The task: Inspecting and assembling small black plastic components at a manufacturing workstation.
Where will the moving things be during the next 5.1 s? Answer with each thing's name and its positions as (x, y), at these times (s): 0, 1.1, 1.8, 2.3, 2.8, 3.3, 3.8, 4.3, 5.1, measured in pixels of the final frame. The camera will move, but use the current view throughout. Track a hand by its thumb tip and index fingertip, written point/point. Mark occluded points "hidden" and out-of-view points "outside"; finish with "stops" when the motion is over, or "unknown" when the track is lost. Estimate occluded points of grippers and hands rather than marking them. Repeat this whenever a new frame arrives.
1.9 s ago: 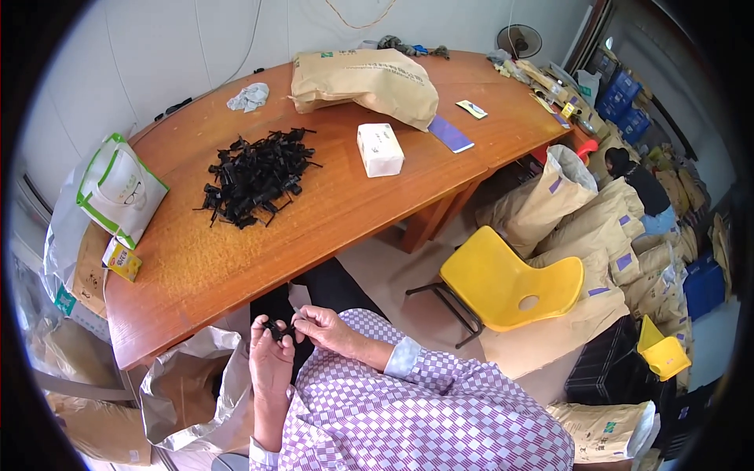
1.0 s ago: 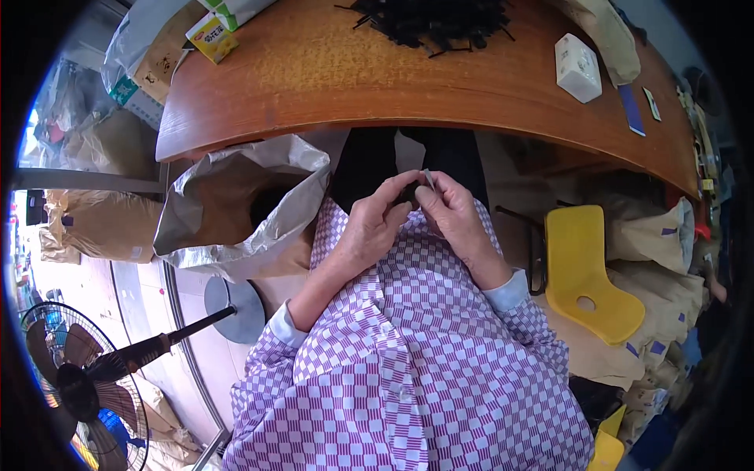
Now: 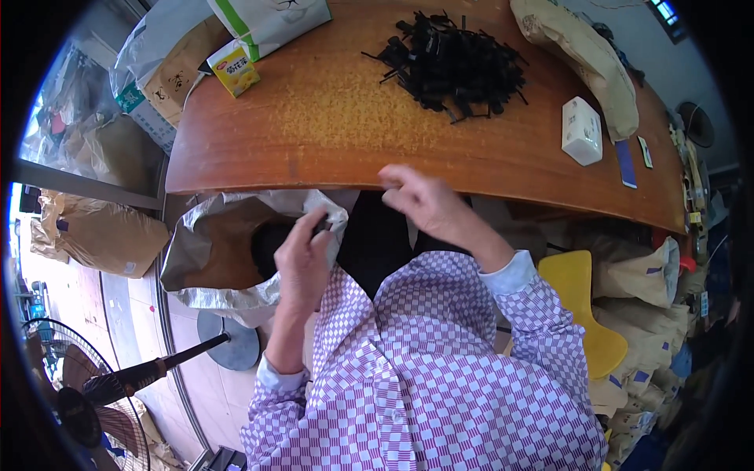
small metal blade tool: hidden (448, 131) (417, 157) (444, 139) (442, 137) (414, 146) (402, 157) (472, 121) (426, 130)
black plastic component: hidden (422, 147) (408, 156) (411, 134) (426, 157) (400, 155) (399, 155) (266, 225) hidden
black plastic component: hidden hidden hidden hidden hidden hidden hidden (461, 111) (403, 138)
left hand: (320, 234)/(320, 209) (428, 163)/(427, 135) (413, 168)/(409, 146) (417, 140)/(412, 121) (421, 154)/(432, 138) (405, 167)/(405, 140) (396, 165)/(400, 136) (261, 227)/(265, 201) (392, 130)/(391, 120)
right hand: (387, 196)/(387, 173) (447, 137)/(439, 140) (425, 161)/(416, 158) (447, 144)/(433, 136) (440, 148)/(432, 147) (420, 149)/(404, 146) (408, 155)/(393, 147) (471, 128)/(475, 115) (414, 147)/(413, 136)

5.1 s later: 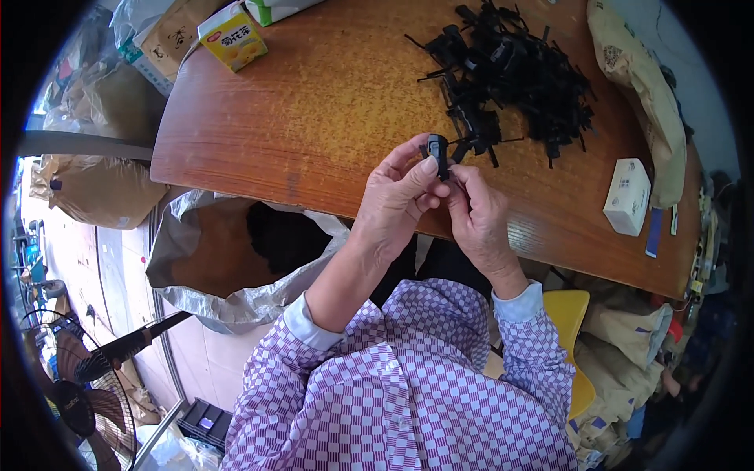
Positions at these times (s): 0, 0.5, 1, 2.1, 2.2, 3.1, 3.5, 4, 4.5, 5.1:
small metal blade tool: (468, 162) (420, 171) (433, 177) (462, 174) (457, 176) (387, 193) (470, 135) (562, 109) (468, 129) (433, 171)
black plastic component: (437, 155) (421, 163) (427, 173) (429, 197) (425, 199) (372, 190) (248, 238) hidden hidden hidden
black plastic component: hidden hidden hidden (454, 154) (454, 154) (454, 154) (454, 154) (454, 154) (459, 128) (418, 187)
left hand: (429, 162)/(429, 138) (419, 180)/(414, 147) (420, 190)/(430, 161) (428, 200)/(435, 167) (427, 207)/(430, 172) (381, 203)/(375, 182) (249, 242)/(244, 224) (408, 194)/(414, 175) (400, 199)/(401, 157) (424, 215)/(421, 161)
right hand: (450, 185)/(452, 171) (426, 171)/(417, 151) (435, 185)/(430, 159) (453, 187)/(442, 185) (444, 189)/(434, 188) (389, 203)/(380, 197) (474, 156)/(479, 129) (547, 115)/(561, 98) (455, 145)/(456, 129) (418, 190)/(415, 186)

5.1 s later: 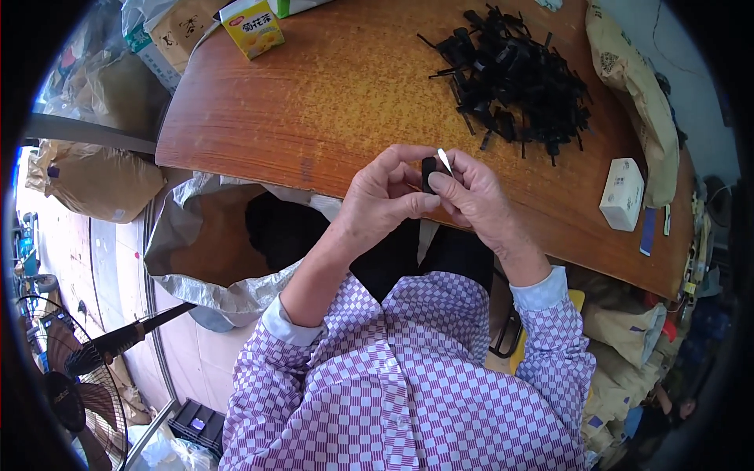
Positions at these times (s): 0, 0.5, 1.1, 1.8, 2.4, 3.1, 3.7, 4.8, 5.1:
small metal blade tool: (444, 160) (432, 180) (452, 179) (491, 172) (426, 188) (482, 116) (510, 97) (439, 160) (435, 158)
black plastic component: (430, 174) (427, 172) (445, 179) (470, 193) (415, 181) (271, 224) hidden hidden hidden
black plastic component: hidden hidden hidden hidden hidden hidden (488, 123) (434, 148) (427, 152)
left hand: (435, 201)/(432, 150) (433, 189)/(432, 153) (442, 185)/(457, 156) (466, 196)/(469, 163) (424, 198)/(424, 172) (275, 232)/(274, 209) (468, 160)/(464, 104) (436, 166)/(440, 134) (431, 168)/(434, 137)
right hand: (430, 178)/(425, 175) (445, 177)/(425, 168) (461, 180)/(447, 167) (482, 183)/(477, 183) (434, 193)/(423, 196) (466, 130)/(478, 115) (493, 101)/(487, 104) (449, 164)/(436, 142) (441, 163)/(431, 140)

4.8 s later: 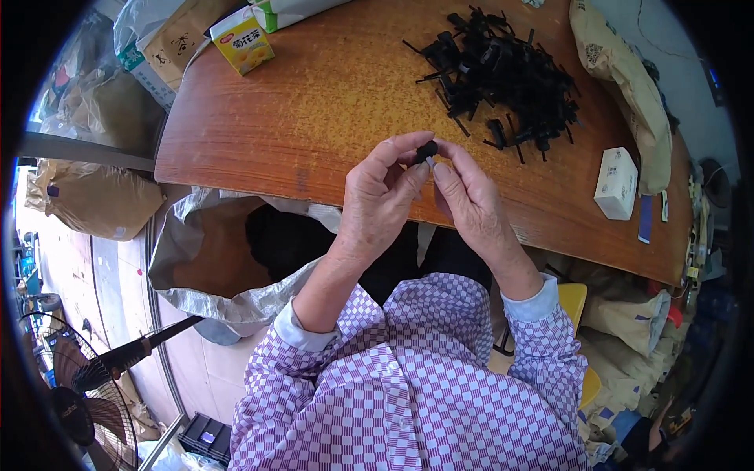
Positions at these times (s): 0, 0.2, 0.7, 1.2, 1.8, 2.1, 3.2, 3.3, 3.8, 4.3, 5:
small metal blade tool: (430, 162) (426, 162) (441, 154) (519, 166) (471, 175) (433, 182) (503, 147) (504, 157) (507, 173) (486, 168) (484, 162)
black plastic component: (424, 152) (417, 156) (432, 157) (478, 166) (456, 183) (421, 176) hidden hidden hidden hidden hidden
black plastic component: (496, 133) (496, 133) (496, 133) (496, 133) (496, 133) (496, 133) (475, 139) (476, 154) (490, 172) (475, 166) (442, 183)
left hand: (427, 169)/(429, 137) (422, 171)/(423, 141) (430, 163)/(442, 138) (469, 161)/(468, 135) (460, 204)/(465, 160) (429, 195)/(429, 164) (465, 178)/(451, 128) (481, 179)/(472, 133) (492, 188)/(498, 162) (476, 181)/(485, 158) (435, 175)/(450, 140)
right hand: (439, 166)/(426, 146) (431, 166)/(421, 144) (449, 158)/(435, 140) (513, 177)/(499, 167) (471, 189)/(462, 191) (441, 186)/(433, 192) (496, 152)/(490, 161) (499, 162)/(493, 172) (509, 182)/(500, 179) (490, 175)/(480, 168) (476, 177)/(462, 170)

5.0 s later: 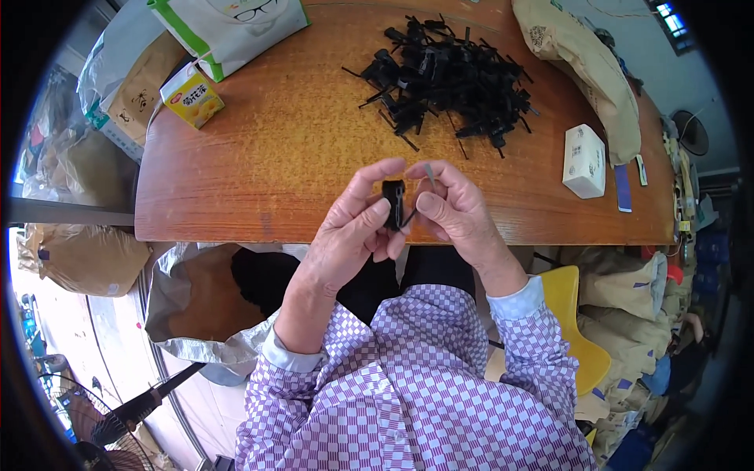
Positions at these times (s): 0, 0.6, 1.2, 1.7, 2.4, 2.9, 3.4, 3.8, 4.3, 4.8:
small metal blade tool: (430, 175) (447, 199) (451, 201) (430, 210) (402, 222) (383, 214) (411, 204) (460, 191) (437, 203) (378, 218)
black plastic component: (394, 204) (431, 202) (446, 200) (261, 279) hidden hidden hidden hidden hidden hidden
black plastic component: hidden hidden hidden (466, 130) (374, 210) (379, 213) (388, 207) (396, 206) (403, 227) (376, 213)
left hand: (383, 198)/(394, 161) (427, 215)/(437, 184) (436, 211)/(448, 182) (259, 283)/(259, 259) (364, 218)/(369, 188) (388, 224)/(380, 203) (404, 215)/(402, 190) (420, 202)/(422, 173) (424, 247)/(426, 205) (374, 231)/(374, 195)
right hand: (423, 193)/(411, 187) (457, 205)/(434, 198) (460, 204)/(439, 191) (457, 158)/(470, 150) (397, 230)/(397, 224) (390, 218)/(384, 219) (420, 207)/(411, 203) (453, 204)/(442, 196) (427, 222)/(416, 215) (384, 219)/(367, 204)

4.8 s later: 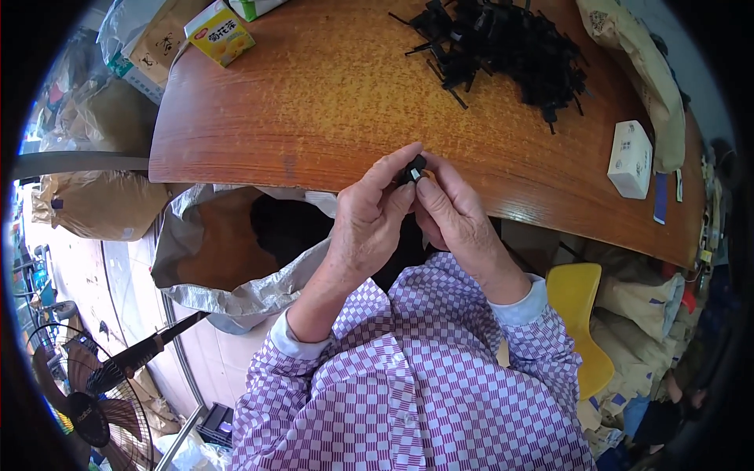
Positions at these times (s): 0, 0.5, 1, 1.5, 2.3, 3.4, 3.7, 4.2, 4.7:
small metal blade tool: (416, 174) (450, 139) (477, 112) (500, 199) (433, 172) (531, 166) (531, 176) (479, 175) (510, 163)
black plastic component: (411, 171) (360, 191) hidden hidden hidden hidden hidden hidden hidden
black plastic component: (456, 77) (456, 77) (462, 97) (497, 177) (427, 161) (535, 188) (541, 196) (497, 171) (414, 173)
left hand: (409, 188)/(415, 148) (348, 200)/(351, 169) (346, 206)/(333, 166) (471, 177)/(470, 150) (427, 183)/(417, 153) (498, 177)/(508, 153) (513, 208)/(524, 175) (466, 184)/(478, 148) (387, 188)/(399, 158)
right hand: (424, 175)/(405, 158) (384, 194)/(370, 164) (469, 123)/(472, 126) (491, 202)/(491, 198) (443, 178)/(434, 173) (531, 174)/(514, 162) (521, 193)/(506, 178) (494, 179)/(467, 159) (419, 191)/(410, 162)

